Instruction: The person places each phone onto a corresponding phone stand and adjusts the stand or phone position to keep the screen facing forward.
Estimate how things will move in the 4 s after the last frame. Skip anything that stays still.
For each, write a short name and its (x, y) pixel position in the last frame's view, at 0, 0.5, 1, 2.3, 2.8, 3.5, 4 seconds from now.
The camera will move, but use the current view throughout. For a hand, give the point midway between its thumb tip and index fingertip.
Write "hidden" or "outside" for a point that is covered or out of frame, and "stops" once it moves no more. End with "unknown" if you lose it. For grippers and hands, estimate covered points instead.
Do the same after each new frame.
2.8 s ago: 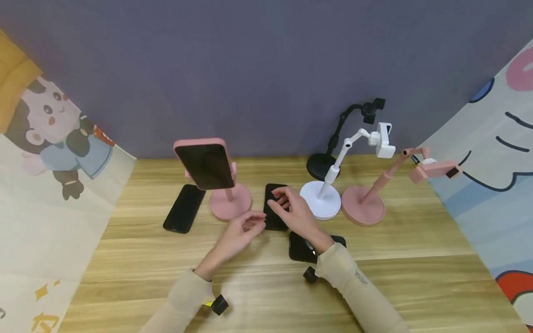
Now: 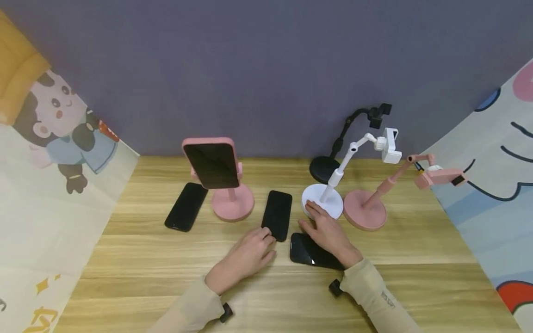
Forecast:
black smartphone: (277, 216) (274, 227) (271, 235) (268, 252) stops
white phone stand: (336, 179) (334, 177) (326, 177) (302, 177) (297, 177) stops
left hand: (277, 249) (271, 264) (269, 274) (268, 301) (275, 304) (295, 265) (292, 238)
right hand: (305, 214) (303, 212) (292, 208) (268, 205) (262, 206) (277, 204) (318, 179)

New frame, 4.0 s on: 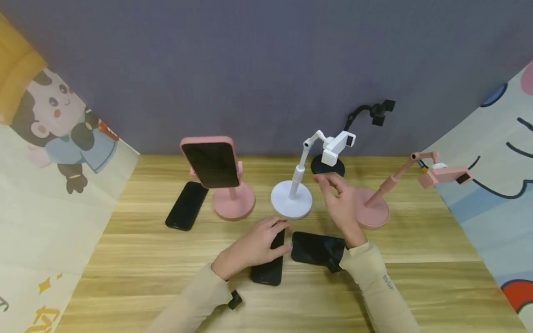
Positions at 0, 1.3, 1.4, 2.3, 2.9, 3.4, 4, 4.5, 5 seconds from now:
white phone stand: (298, 174) (298, 174) (298, 174) (289, 176) stops
left hand: (293, 237) (288, 223) (287, 222) (277, 218) (275, 214) (274, 213) (273, 212) (272, 211) (270, 221)
right hand: (319, 177) (351, 134) (348, 135) (332, 149) (323, 155) (317, 158) (314, 159) (315, 158) (290, 180)

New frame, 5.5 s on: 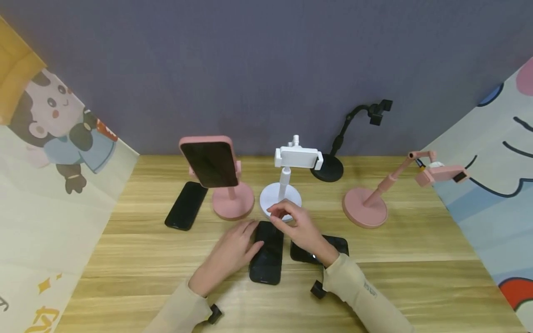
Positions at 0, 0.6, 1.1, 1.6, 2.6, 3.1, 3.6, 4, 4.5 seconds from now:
black smartphone: (267, 252) (267, 252) (267, 252) (266, 252) (254, 250) (263, 230) (267, 216) (271, 212) (274, 208)
left hand: (262, 233) (254, 244) (249, 246) (247, 244) (239, 227) (258, 232) (267, 231) (268, 228) (266, 225)
right hand: (271, 217) (263, 248) (266, 270) (264, 274) (248, 254) (258, 231) (268, 209) (275, 202) (279, 199)

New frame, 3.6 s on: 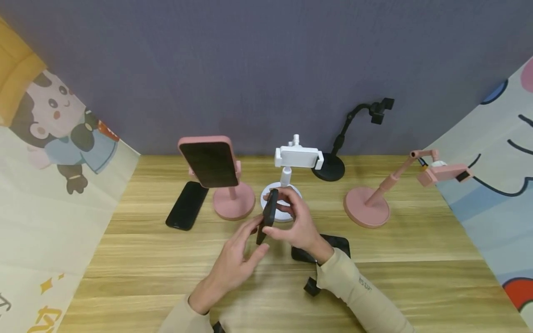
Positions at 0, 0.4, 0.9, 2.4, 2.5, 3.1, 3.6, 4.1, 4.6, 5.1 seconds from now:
black smartphone: (267, 216) (271, 212) (274, 208) (283, 210) (284, 209) (291, 212) (290, 214) (292, 213) (306, 201) (313, 177)
left hand: (267, 232) (269, 229) (266, 226) (274, 228) (275, 228) (271, 199) (279, 164) (283, 156) stops
right hand: (268, 209) (276, 202) (279, 199) (285, 199) (287, 199) (296, 200) (294, 202) (296, 203) (311, 188) (316, 163)

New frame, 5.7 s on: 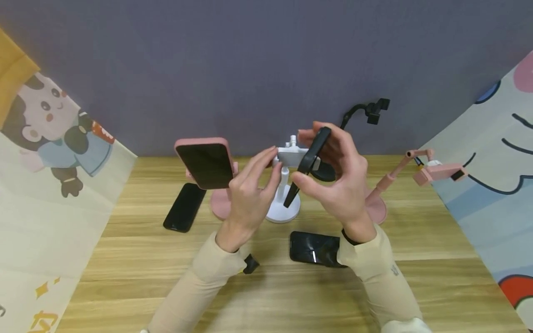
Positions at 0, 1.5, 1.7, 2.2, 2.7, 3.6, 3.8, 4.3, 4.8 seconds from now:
black smartphone: (307, 166) (303, 161) (302, 161) (306, 157) (308, 154) (308, 151) stops
white phone stand: (284, 177) (281, 181) (280, 182) (279, 195) (279, 194) (279, 191) stops
right hand: (308, 147) (305, 136) (305, 135) (307, 133) (308, 130) (309, 123) stops

